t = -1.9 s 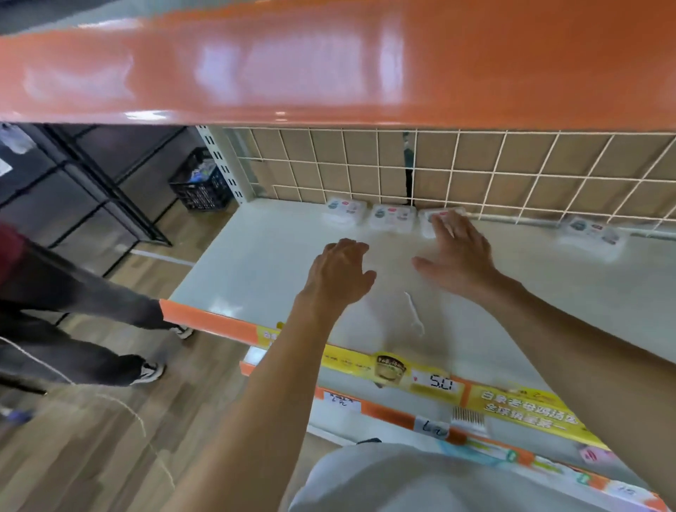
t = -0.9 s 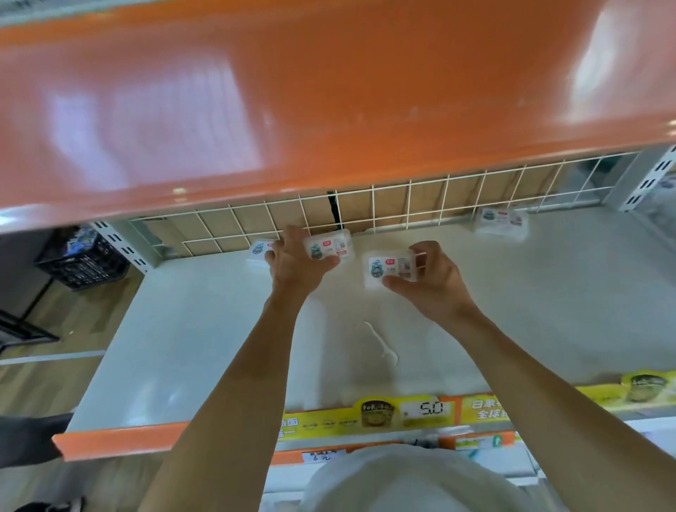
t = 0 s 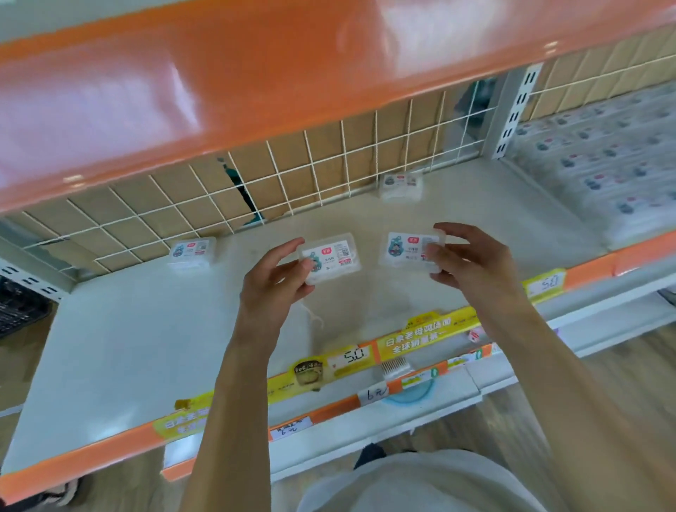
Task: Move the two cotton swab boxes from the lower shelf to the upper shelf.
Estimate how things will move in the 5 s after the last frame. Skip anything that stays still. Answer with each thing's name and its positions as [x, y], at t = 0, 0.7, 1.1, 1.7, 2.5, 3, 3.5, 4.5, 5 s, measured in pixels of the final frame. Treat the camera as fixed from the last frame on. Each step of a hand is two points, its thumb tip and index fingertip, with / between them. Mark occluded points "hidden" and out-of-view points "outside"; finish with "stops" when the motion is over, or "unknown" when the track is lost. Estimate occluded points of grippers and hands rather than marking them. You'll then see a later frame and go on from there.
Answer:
clear cotton swab box: [331, 259] [601, 259] outside outside outside outside outside outside outside
clear cotton swab box: [411, 249] outside outside outside outside outside outside outside outside
left hand: [309, 262]/[305, 240] [583, 256]/[578, 229] outside outside outside outside outside outside outside
right hand: [428, 248]/[433, 230] outside outside outside outside outside outside outside outside

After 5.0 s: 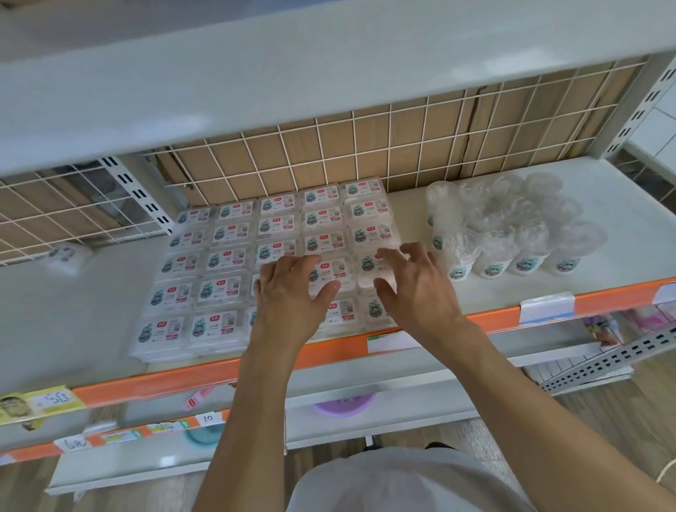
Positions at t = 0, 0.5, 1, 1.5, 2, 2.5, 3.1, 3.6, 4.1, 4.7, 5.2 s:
clear cotton swab box: [67, 258] [67, 258] [67, 258] [67, 258] [67, 258] [67, 258] [53, 271] outside outside outside outside
left hand: [334, 280]/[317, 255] [305, 298]/[287, 281] [165, 367]/[151, 346] outside outside outside outside outside outside outside outside
right hand: [382, 282]/[385, 253] [347, 300]/[351, 267] [187, 355]/[206, 315] outside/[9, 380] outside outside [20, 279]/[40, 269] outside outside outside outside

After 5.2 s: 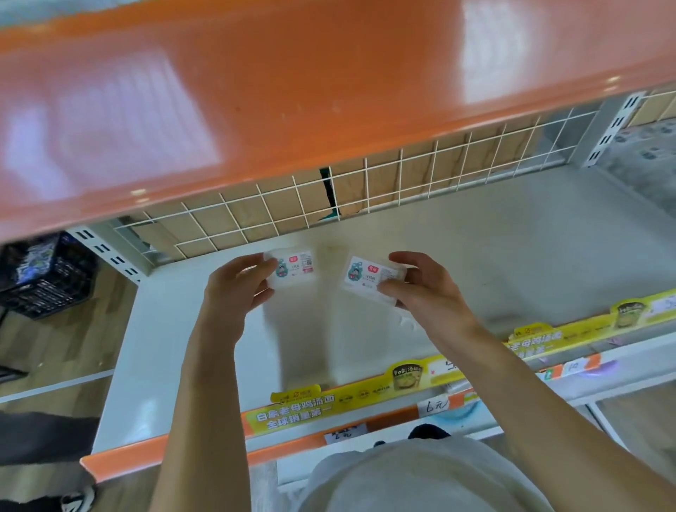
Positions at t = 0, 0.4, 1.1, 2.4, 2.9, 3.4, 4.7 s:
clear cotton swab box: [292, 267] [381, 264] [661, 272] outside outside outside outside
clear cotton swab box: [373, 279] [466, 263] outside outside outside outside outside
left hand: [273, 261]/[272, 260] [354, 253]/[355, 247] [634, 251]/[624, 244] outside outside outside outside
right hand: [381, 287]/[388, 259] [483, 270]/[491, 248] outside outside outside outside outside

